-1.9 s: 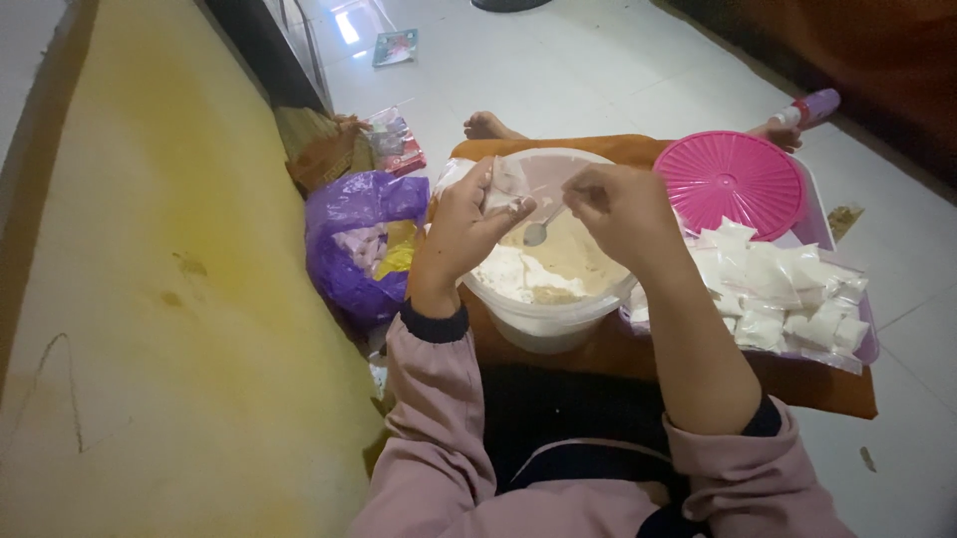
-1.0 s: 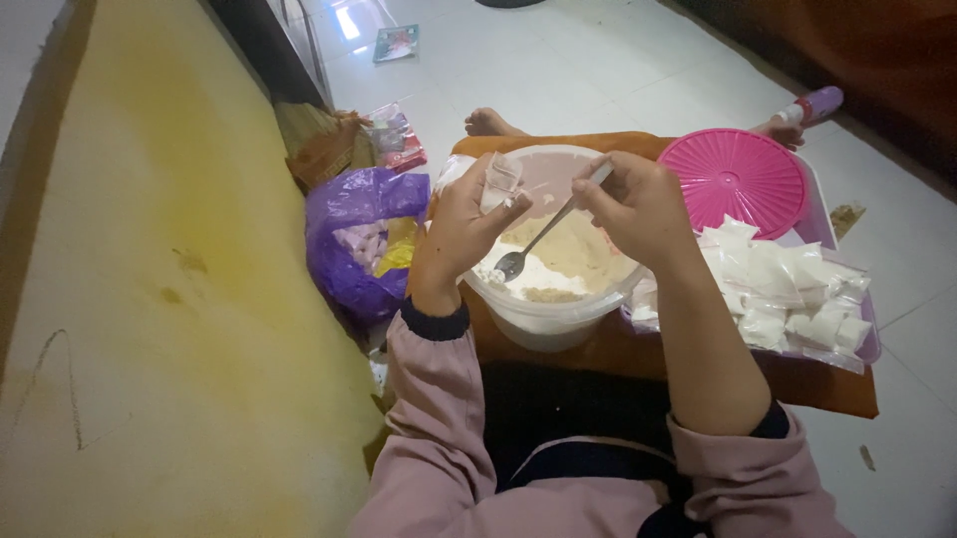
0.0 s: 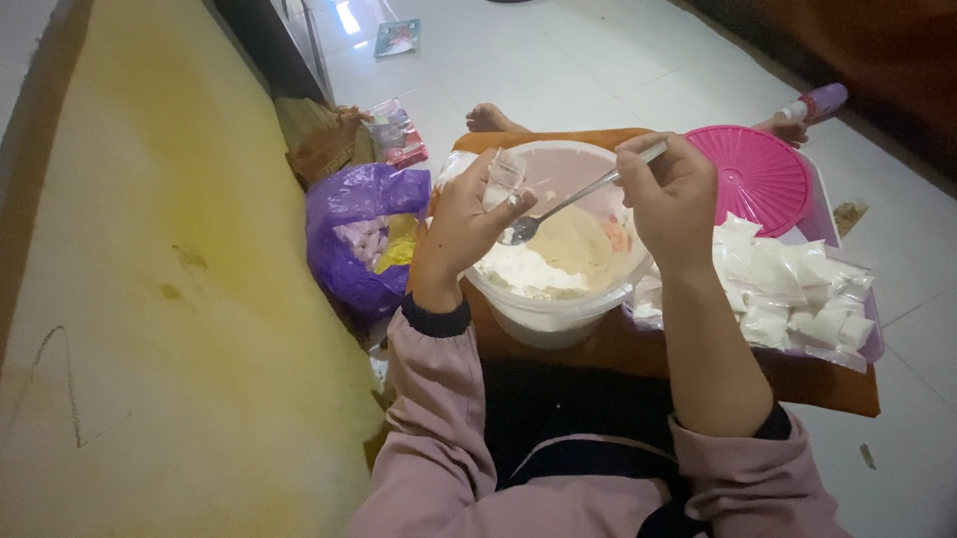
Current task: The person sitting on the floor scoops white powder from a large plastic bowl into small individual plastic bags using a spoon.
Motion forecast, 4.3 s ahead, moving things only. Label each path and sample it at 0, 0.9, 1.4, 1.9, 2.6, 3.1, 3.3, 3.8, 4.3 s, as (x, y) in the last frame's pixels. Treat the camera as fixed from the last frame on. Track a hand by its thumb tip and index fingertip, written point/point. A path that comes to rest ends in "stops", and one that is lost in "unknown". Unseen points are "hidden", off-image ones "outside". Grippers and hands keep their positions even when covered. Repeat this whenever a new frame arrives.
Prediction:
long metal spoon: (580, 193) (653, 138) (591, 174) (561, 205) (551, 229) (560, 221) (583, 199) (665, 149) (613, 159)
small clear plastic bag: (505, 179) (523, 195) (515, 192) (503, 178) (507, 183) (507, 184) (509, 187) (525, 202) (528, 201)
left hand: (536, 185)/(524, 179) (540, 214)/(522, 189) (539, 204)/(529, 173) (517, 184)/(523, 183) (535, 192)/(519, 194) (533, 195)/(518, 192) (537, 203)/(520, 191) (541, 220)/(514, 196) (543, 223)/(518, 197)
right hand: (629, 153)/(619, 151) (727, 103)/(723, 89) (640, 163)/(648, 168) (574, 184)/(576, 176) (573, 191)/(574, 193) (596, 164)/(589, 176) (632, 144)/(623, 152) (736, 108)/(721, 105) (673, 120)/(664, 116)

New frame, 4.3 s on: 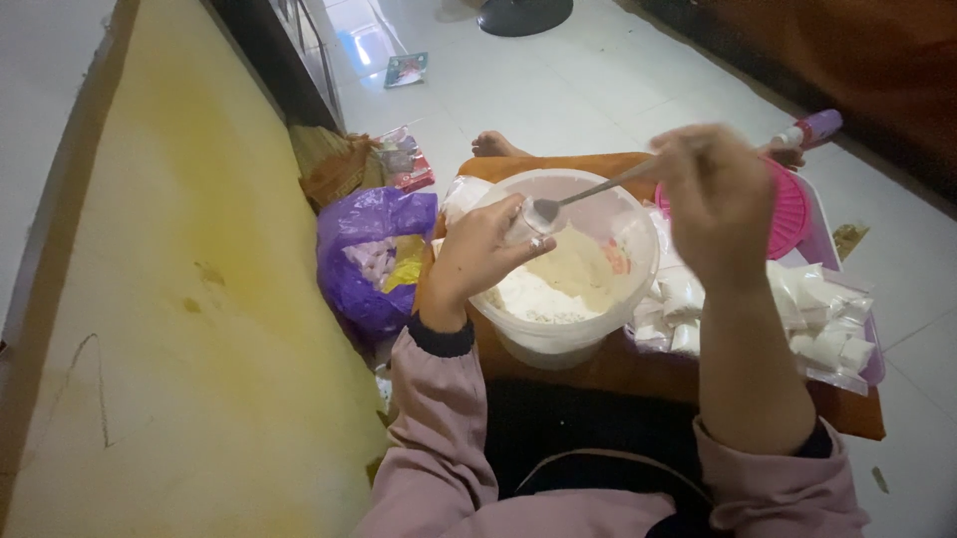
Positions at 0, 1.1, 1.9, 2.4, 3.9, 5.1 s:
long metal spoon: (613, 182) (572, 223) (567, 234) (561, 243) (566, 233) (578, 214)
small clear plastic bag: (534, 221) (516, 213) stops
left hand: (548, 242)/(524, 217) (539, 226)/(523, 226) stops
right hand: (668, 147)/(660, 144) (584, 194)/(582, 192) (582, 206)/(578, 206) (580, 209)/(582, 209) (595, 186)/(588, 193) (613, 169)/(607, 175)

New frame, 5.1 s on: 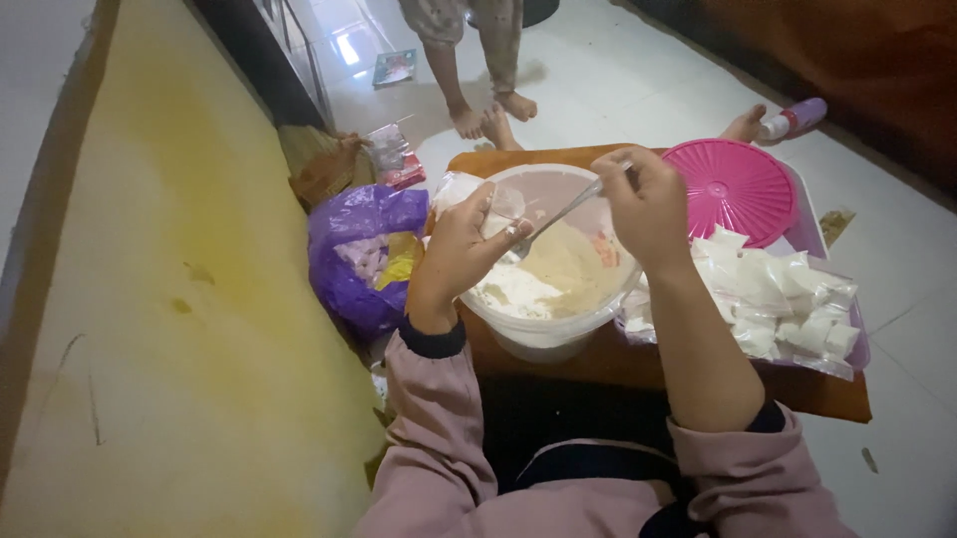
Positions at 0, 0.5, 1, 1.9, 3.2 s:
long metal spoon: (568, 209) (651, 163) (622, 166) (557, 237) (560, 230)
small clear plastic bag: (504, 211) (510, 217) (518, 228) (507, 223) (509, 214)
left hand: (532, 220)/(512, 218) (533, 233)/(504, 227) (536, 250)/(513, 222) (531, 231)/(511, 230) (539, 223)/(510, 226)
right hand: (603, 163)/(597, 169) (724, 112)/(717, 117) (681, 112)/(672, 113) (562, 210)/(571, 212) (578, 190)/(573, 190)

